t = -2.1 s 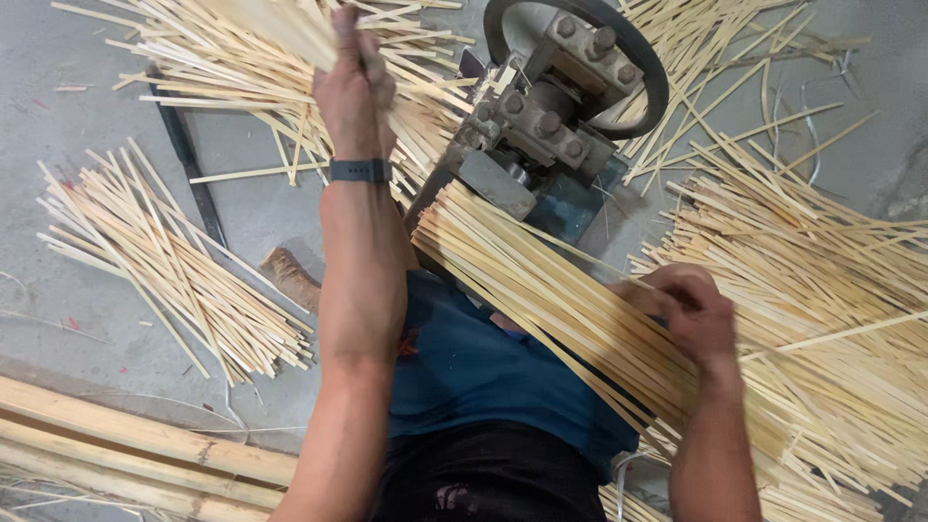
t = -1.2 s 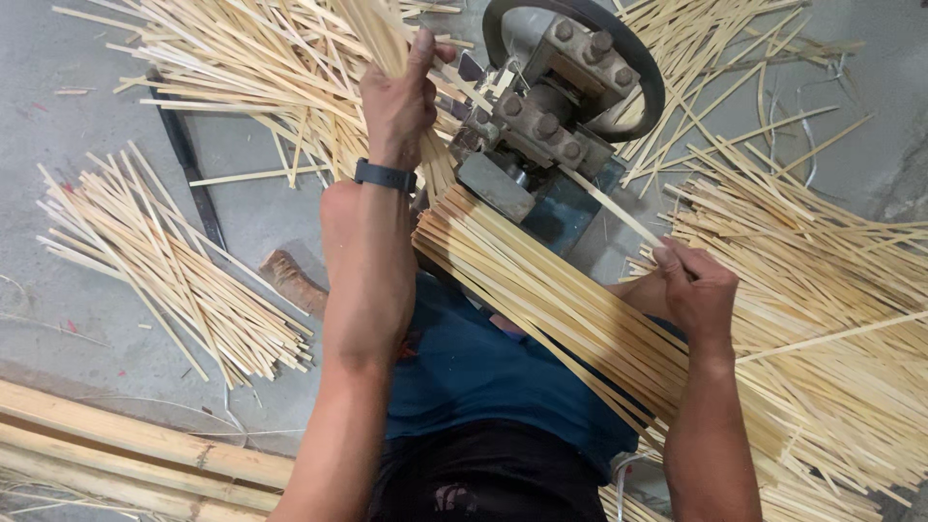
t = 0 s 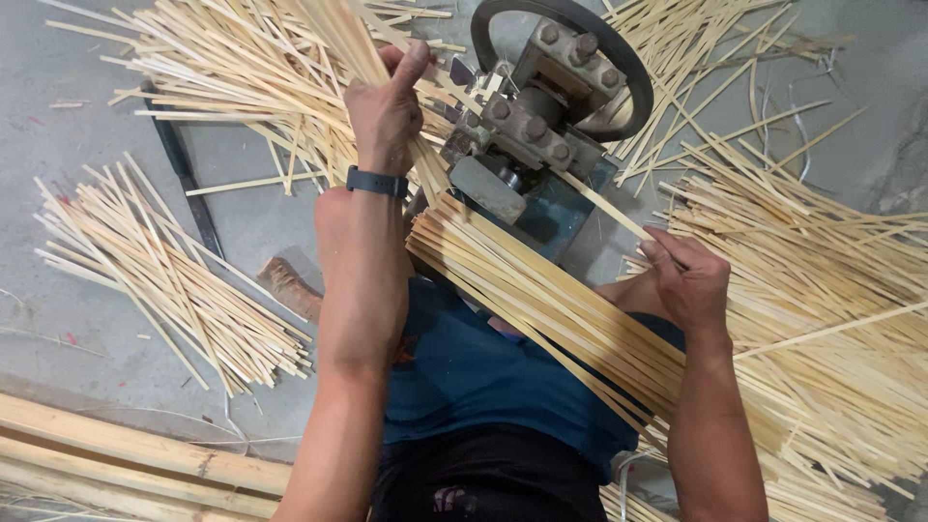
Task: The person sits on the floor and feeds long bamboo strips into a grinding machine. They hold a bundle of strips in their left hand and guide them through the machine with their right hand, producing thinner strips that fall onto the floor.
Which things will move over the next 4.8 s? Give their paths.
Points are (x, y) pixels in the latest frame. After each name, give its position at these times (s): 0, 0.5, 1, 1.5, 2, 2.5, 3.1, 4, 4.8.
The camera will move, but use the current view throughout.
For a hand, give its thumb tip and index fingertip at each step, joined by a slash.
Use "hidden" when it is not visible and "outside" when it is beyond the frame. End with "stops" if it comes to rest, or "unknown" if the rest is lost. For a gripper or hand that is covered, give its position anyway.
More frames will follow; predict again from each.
fanned bundle of thin bamboo strips: (371, 75) (347, 64) (291, 79) (347, 59) (393, 70) (301, 68) (355, 57) (310, 57) (379, 71)
single bamboo strip: (597, 200) (415, 74) hidden hidden hidden hidden hidden hidden hidden
single bamboo strip: hidden hidden (624, 284) (645, 228) (559, 163) hidden hidden hidden hidden
single bamboo strip: hidden hidden hidden hidden hidden (613, 287) (649, 235) hidden hidden
single bamboo strip: hidden hidden hidden hidden hidden hidden hidden (663, 290) (602, 197)
left hand: (420, 46)/(421, 61) (370, 23)/(377, 36) (295, 32)/(329, 35) (376, 28)/(384, 49) (427, 39)/(445, 61) (310, 34)/(337, 29) (389, 25)/(391, 64) (325, 28)/(350, 36) (414, 42)/(422, 60)
right hand: (646, 242)/(650, 225) (609, 298)/(607, 292) (652, 303)/(654, 294) (678, 248)/(680, 242) (631, 279)/(632, 268) (646, 298)/(647, 291) (682, 259)/(685, 253) (692, 298)/(691, 295) (659, 247)/(659, 241)

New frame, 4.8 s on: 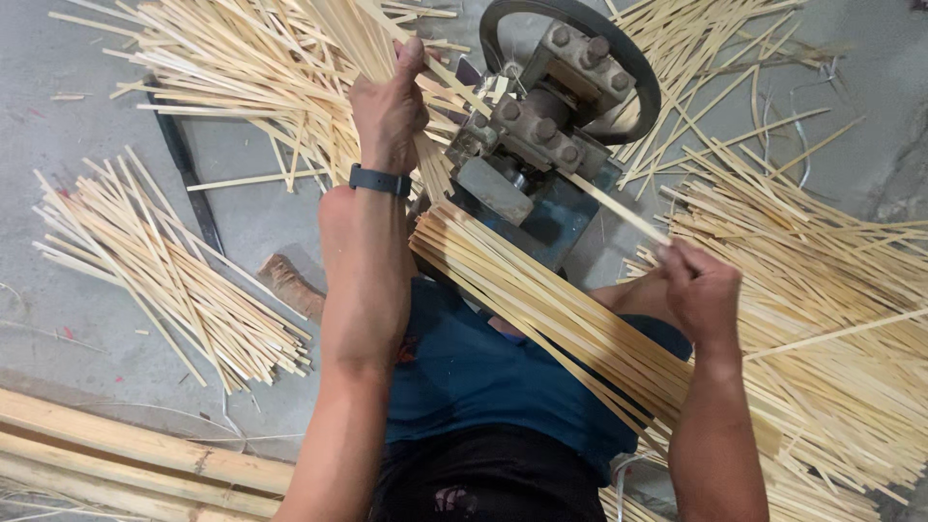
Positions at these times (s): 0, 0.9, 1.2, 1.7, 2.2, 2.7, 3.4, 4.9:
fanned bundle of thin bamboo strips: (380, 70) (345, 60) (375, 73) (377, 77) (376, 76) (382, 73) (385, 73) (403, 71)
single bamboo strip: hidden (658, 241) (596, 205) hidden hidden hidden hidden hidden
single bamboo strip: hidden hidden hidden (596, 289) (609, 281) (672, 253) hidden hidden
single bamboo strip: hidden hidden hidden hidden hidden hidden (589, 298) (569, 176)
left hand: (416, 41)/(423, 59) (375, 27)/(377, 51) (416, 45)/(416, 54) (413, 44)/(414, 50) (411, 40)/(412, 47) (430, 44)/(421, 53) (427, 49)/(427, 56) (389, 38)/(440, 48)
right hand: (658, 248)/(658, 242) (678, 251)/(679, 251) (658, 254)/(656, 260) (612, 294)/(613, 289) (634, 290)/(632, 287) (693, 274)/(697, 261) (589, 305)/(594, 291) (634, 276)/(630, 270)

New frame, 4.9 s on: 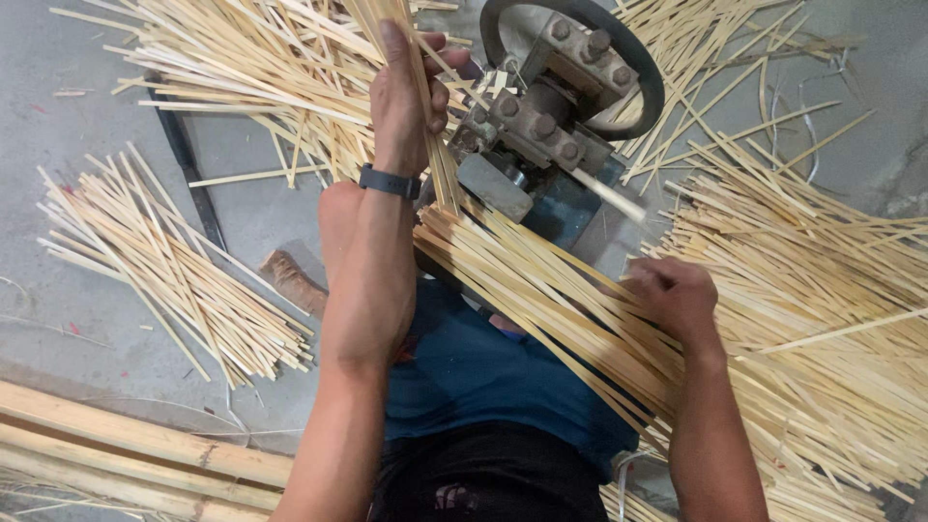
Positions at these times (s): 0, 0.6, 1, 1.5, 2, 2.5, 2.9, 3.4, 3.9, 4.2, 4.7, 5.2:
fanned bundle of thin bamboo strips: (403, 65) (335, 61) (383, 65) (361, 58) (307, 67) (342, 60) (394, 65) (320, 65) (353, 59) (378, 65) (364, 55) (354, 64)
single bamboo strip: hidden (672, 242) (595, 192) (413, 53) hidden hidden hidden hidden hidden hidden hidden hidden
single bamboo strip: hidden hidden hidden (599, 296) (688, 261) (608, 197) (437, 54) hidden hidden hidden hidden hidden
single bamboo strip: hidden hidden hidden hidden hidden hidden (601, 301) (692, 257) (614, 200) (595, 191) hidden hidden
single bamboo strip: hidden hidden hidden hidden hidden hidden hidden hidden hidden hidden (634, 280) (611, 199)
left hand: (389, 33)/(441, 42) (343, 23)/(365, 39) (421, 39)/(431, 63) (386, 21)/(408, 44) (312, 29)/(338, 19) (377, 25)/(382, 33) (425, 33)/(449, 55) (329, 27)/(354, 30) (387, 28)/(382, 62) (418, 31)/(419, 53) (389, 21)/(420, 53) (394, 27)/(392, 35)
right hand: (638, 271)/(634, 266) (691, 261)/(701, 250) (646, 234)/(652, 217) (608, 300)/(611, 291) (700, 270)/(704, 265) (646, 228)/(648, 217) (599, 306)/(607, 294) (698, 257)/(697, 255) (627, 204)/(628, 208) (647, 226)/(645, 226) (647, 286)/(647, 285) (645, 225)/(647, 213)

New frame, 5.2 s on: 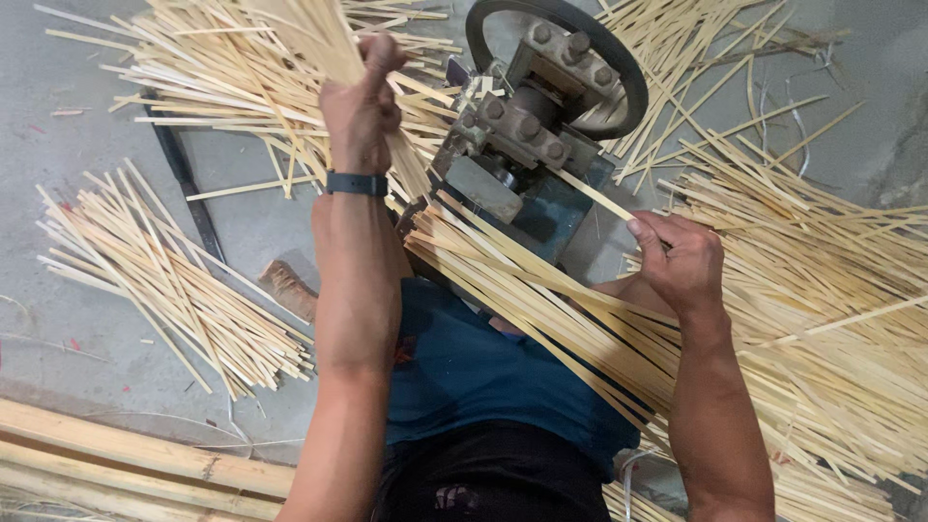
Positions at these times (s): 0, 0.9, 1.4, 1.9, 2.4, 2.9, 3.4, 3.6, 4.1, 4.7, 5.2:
fanned bundle of thin bamboo strips: (347, 75) (327, 73) (341, 77) (363, 79) (380, 78) (311, 69) (353, 81) (376, 76) (350, 72) (352, 76) (366, 75)
single bamboo strip: hidden (639, 284) (695, 258) (660, 237) (561, 171) hidden hidden hidden hidden hidden hidden
single bamboo strip: hidden hidden hidden hidden hidden (667, 281) (640, 226) (596, 197) (405, 68) hidden hidden
single bamboo strip: hidden hidden hidden hidden hidden hidden hidden hidden (623, 278) (637, 223) hidden
left hand: (384, 38)/(382, 47) (342, 32)/(357, 52) (374, 41)/(371, 73) (416, 53)/(402, 60) (410, 46)/(420, 67) (322, 32)/(348, 42) (398, 52)/(393, 59) (406, 46)/(421, 71) (373, 32)/(387, 52) (398, 45)/(393, 50) (408, 47)/(407, 53)
right hand: (636, 224)/(638, 213) (665, 298)/(665, 286) (738, 251)/(744, 291) (700, 231)/(709, 263) (622, 289)/(628, 280) (710, 288)/(707, 289) (666, 236)/(670, 241) (663, 250)/(665, 250) (645, 288)/(643, 281) (671, 244)/(672, 245) (595, 291)/(597, 287)

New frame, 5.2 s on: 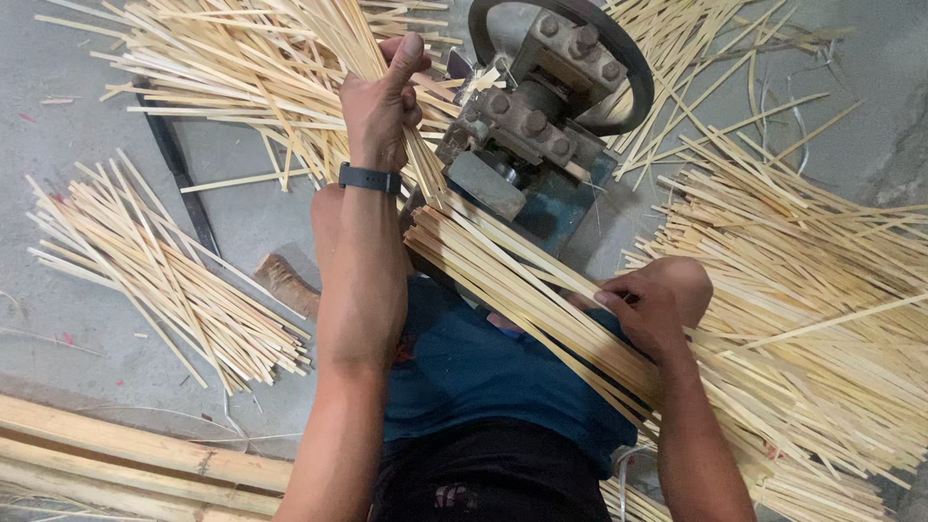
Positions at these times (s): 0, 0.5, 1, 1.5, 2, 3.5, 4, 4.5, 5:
fanned bundle of thin bamboo strips: (368, 70) (372, 74) (381, 75) (380, 75) (378, 73) (325, 67) (370, 76) (389, 75) (329, 67)
single bamboo strip: (594, 293) (706, 264) (604, 207) hidden hidden hidden hidden hidden hidden
single bamboo strip: hidden hidden hidden (606, 290) (644, 297) hidden hidden hidden hidden
single bamboo strip: hidden hidden hidden hidden hidden (658, 287) (608, 209) (428, 73) hidden
single bamboo strip: hidden hidden hidden hidden hidden hidden hidden (601, 295) (686, 263)
left hand: (413, 41)/(410, 47) (421, 47)/(413, 54) (423, 50)/(424, 56) (422, 49)/(423, 54) (422, 49)/(422, 57) (334, 29)/(358, 44) (418, 45)/(412, 52) (418, 42)/(432, 67) (348, 27)/(364, 50)
right hand: (597, 291)/(599, 288) (730, 280)/(732, 280) (651, 251)/(649, 253) (618, 298)/(622, 293) (671, 315)/(674, 304) (674, 300)/(677, 290) (639, 235)/(640, 222) (616, 294)/(612, 287) (706, 274)/(706, 277)

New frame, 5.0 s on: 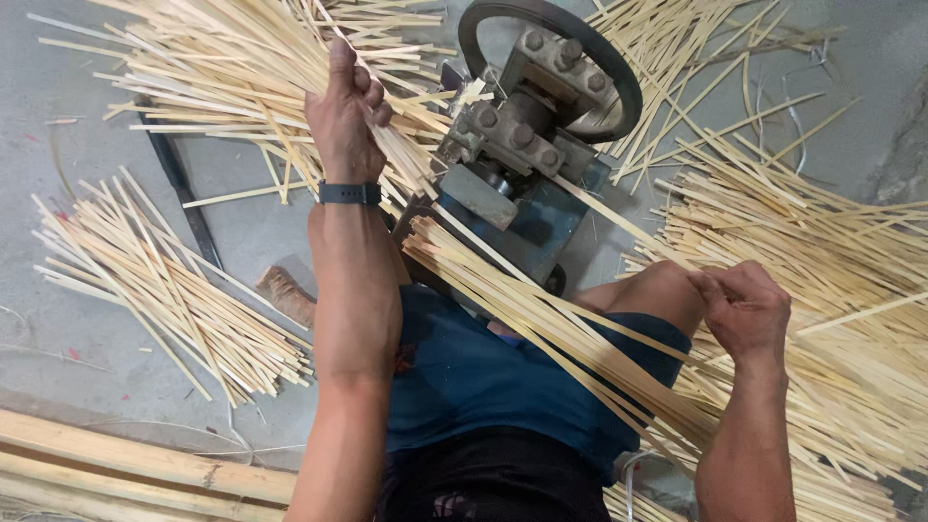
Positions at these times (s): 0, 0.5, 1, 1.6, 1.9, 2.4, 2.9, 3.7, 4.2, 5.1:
fanned bundle of thin bamboo strips: (319, 81) (359, 88) (366, 88) (339, 82) (358, 85) (348, 80) (343, 82) (354, 81) (320, 82) (362, 85)
single bamboo strip: (682, 261) (596, 212) (398, 76) hidden hidden hidden hidden hidden hidden hidden
single bamboo strip: hidden hidden (604, 303) (649, 249) (601, 214) (402, 86) hidden hidden hidden hidden
single bamboo strip: hidden hidden hidden hidden hidden (606, 296) (613, 225) (403, 83) hidden hidden
left hand: (336, 42)/(353, 63) (399, 58)/(405, 75) (396, 55)/(402, 73) (364, 47)/(371, 64) (397, 54)/(394, 66) (381, 47)/(392, 70) (382, 51)/(381, 66) (383, 48)/(388, 62) (338, 45)/(350, 67) (415, 67)/(395, 74)
right hand: (702, 271)/(702, 274) (654, 246)/(656, 246) (620, 319)/(623, 311) (657, 262)/(666, 247) (654, 255)/(660, 249) (630, 308)/(625, 299) (646, 243)/(645, 247) (586, 331)/(583, 327) (591, 326)/(592, 317) (653, 249)/(652, 246)

